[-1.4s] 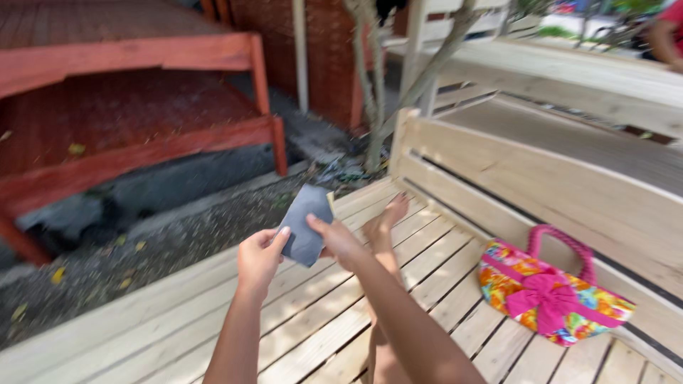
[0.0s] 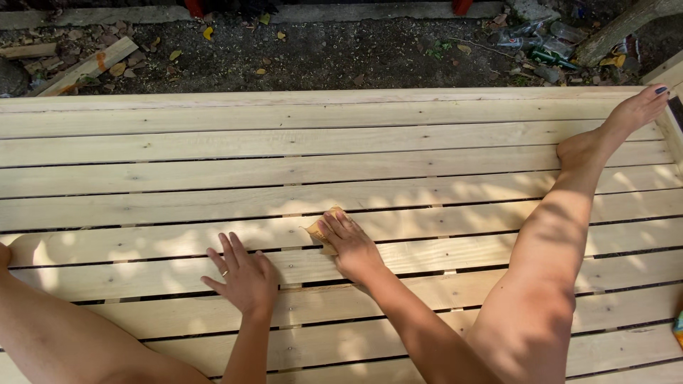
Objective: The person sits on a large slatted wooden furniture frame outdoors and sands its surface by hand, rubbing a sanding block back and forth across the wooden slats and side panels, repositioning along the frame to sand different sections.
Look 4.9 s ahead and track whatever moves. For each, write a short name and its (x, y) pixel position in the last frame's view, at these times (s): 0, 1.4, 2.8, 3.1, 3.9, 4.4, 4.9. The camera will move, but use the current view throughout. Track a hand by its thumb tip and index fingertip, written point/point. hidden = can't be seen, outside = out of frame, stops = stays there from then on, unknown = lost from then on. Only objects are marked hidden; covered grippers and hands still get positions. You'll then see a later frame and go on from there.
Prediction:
folded tan and black sandpaper: (324, 228) (412, 215) (434, 214) (432, 214) (421, 220) (382, 220) (292, 248)
left hand: (260, 255)/(234, 236) (330, 248)/(311, 223) (328, 249)/(308, 223) (327, 250)/(307, 224) (329, 248)/(310, 222) (271, 260)/(247, 242) (269, 265)/(253, 244)
right hand: (351, 248)/(334, 219) (422, 224)/(416, 209) (443, 224)/(436, 209) (452, 225)/(441, 210) (425, 237)/(428, 209) (379, 246)/(372, 219) (305, 272)/(291, 238)

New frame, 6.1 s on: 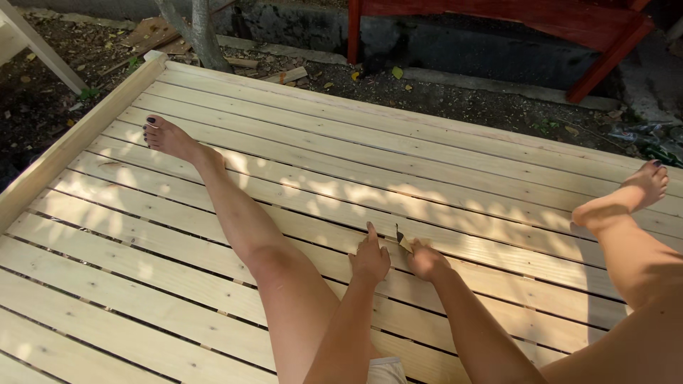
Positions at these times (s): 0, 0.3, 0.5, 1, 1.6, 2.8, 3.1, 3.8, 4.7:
folded tan and black sandpaper: (403, 241) (397, 167) (376, 144) (359, 230) (269, 207) (307, 205) (344, 223) (318, 223) (233, 181)
left hand: (383, 250)/(366, 223) (372, 193)/(358, 163) (370, 169)/(358, 133) (294, 233)/(272, 213) (277, 251)/(253, 241) (276, 244)/(252, 235) (280, 241)/(255, 233) (282, 238)/(260, 225) (233, 227)/(212, 220)
right hand: (408, 252)/(406, 236) (398, 182)/(397, 161) (375, 161)/(377, 139) (359, 246)/(355, 219) (276, 225)/(265, 201) (309, 225)/(300, 205) (339, 246)/(333, 221) (323, 244)/(310, 221) (248, 189)/(239, 175)

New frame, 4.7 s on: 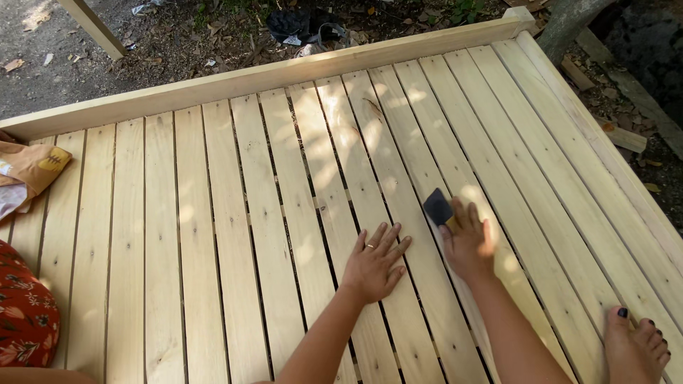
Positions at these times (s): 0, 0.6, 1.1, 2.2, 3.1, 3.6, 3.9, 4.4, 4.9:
folded tan and black sandpaper: (442, 210) (452, 231) (407, 262) (408, 282) (437, 355) (376, 187) (416, 340) (356, 200) (417, 330)
left hand: (398, 261)/(388, 228) (352, 246)/(328, 222) (325, 260)/(297, 239) (324, 263)/(295, 241) (329, 264)/(300, 241) (330, 268)/(301, 243) (333, 264)/(304, 240) stops
right hand: (447, 233)/(453, 209) (441, 252)/(451, 225) (406, 287)/(423, 263) (415, 302)/(412, 261) (447, 370)/(435, 319) (386, 208)/(380, 175) (428, 356)/(409, 305) (365, 222)/(356, 191) (430, 354)/(417, 301)

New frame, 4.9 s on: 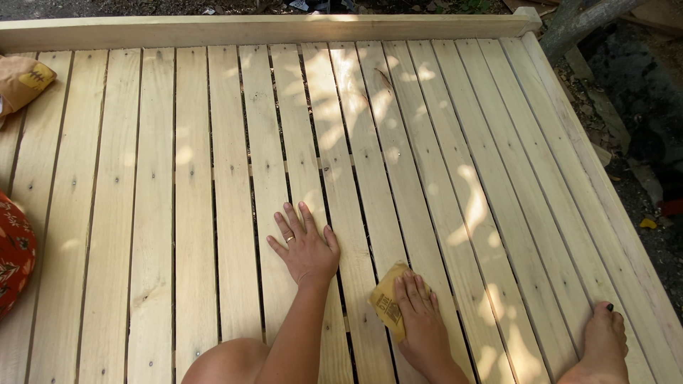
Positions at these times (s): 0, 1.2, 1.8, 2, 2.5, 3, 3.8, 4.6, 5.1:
folded tan and black sandpaper: (395, 299) (352, 190) (411, 277) (427, 266) (396, 265) (372, 233) (359, 240) (385, 287) (391, 203)
right hand: (404, 321)/(398, 272) (356, 213)/(360, 177) (403, 290)/(403, 269) (429, 273)/(420, 269) (399, 273)/(400, 274) (378, 242)/(371, 215) (374, 250)/(361, 229) (383, 303)/(383, 266) (399, 200)/(388, 207)

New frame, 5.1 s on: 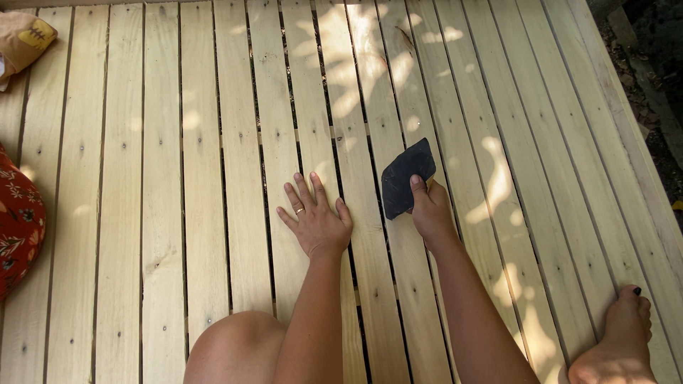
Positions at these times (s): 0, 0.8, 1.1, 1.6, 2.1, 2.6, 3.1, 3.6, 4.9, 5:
folded tan and black sandpaper: (407, 177) (389, 248) (377, 190) (379, 194) (388, 210) (399, 222) (416, 239) (428, 232) (407, 238) (424, 232)
right hand: (415, 174)/(404, 182) (402, 264)/(386, 233) (391, 211)/(376, 187) (393, 218)/(378, 193) (388, 220)/(383, 207) (401, 219)/(397, 215) (425, 232)/(422, 228) (427, 255)/(413, 234) (389, 248)/(435, 223) (410, 240)/(467, 219)

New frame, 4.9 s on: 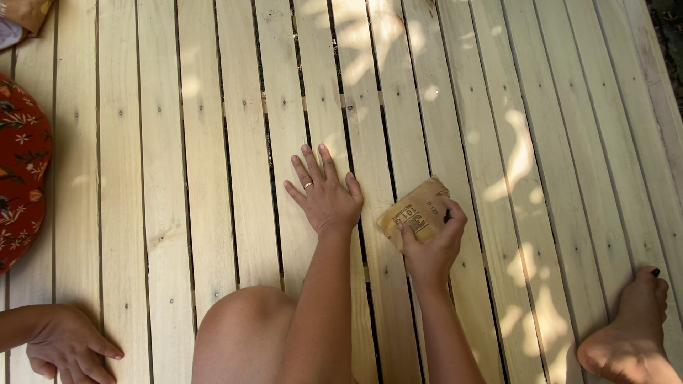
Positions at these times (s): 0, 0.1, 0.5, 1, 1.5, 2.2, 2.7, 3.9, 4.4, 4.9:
folded tan and black sandpaper: (417, 214) (436, 209) (373, 230) (423, 229) (395, 228) (395, 192) (400, 218) (424, 227) (374, 115) (401, 230)
right hand: (398, 225)/(448, 199) (421, 216)/(483, 196) (389, 237)/(432, 207) (427, 231)/(433, 221) (408, 242)/(409, 227) (404, 219)/(407, 207) (404, 232)/(408, 214) (441, 227)/(466, 218) (343, 127)/(372, 92) (375, 237)/(396, 202)

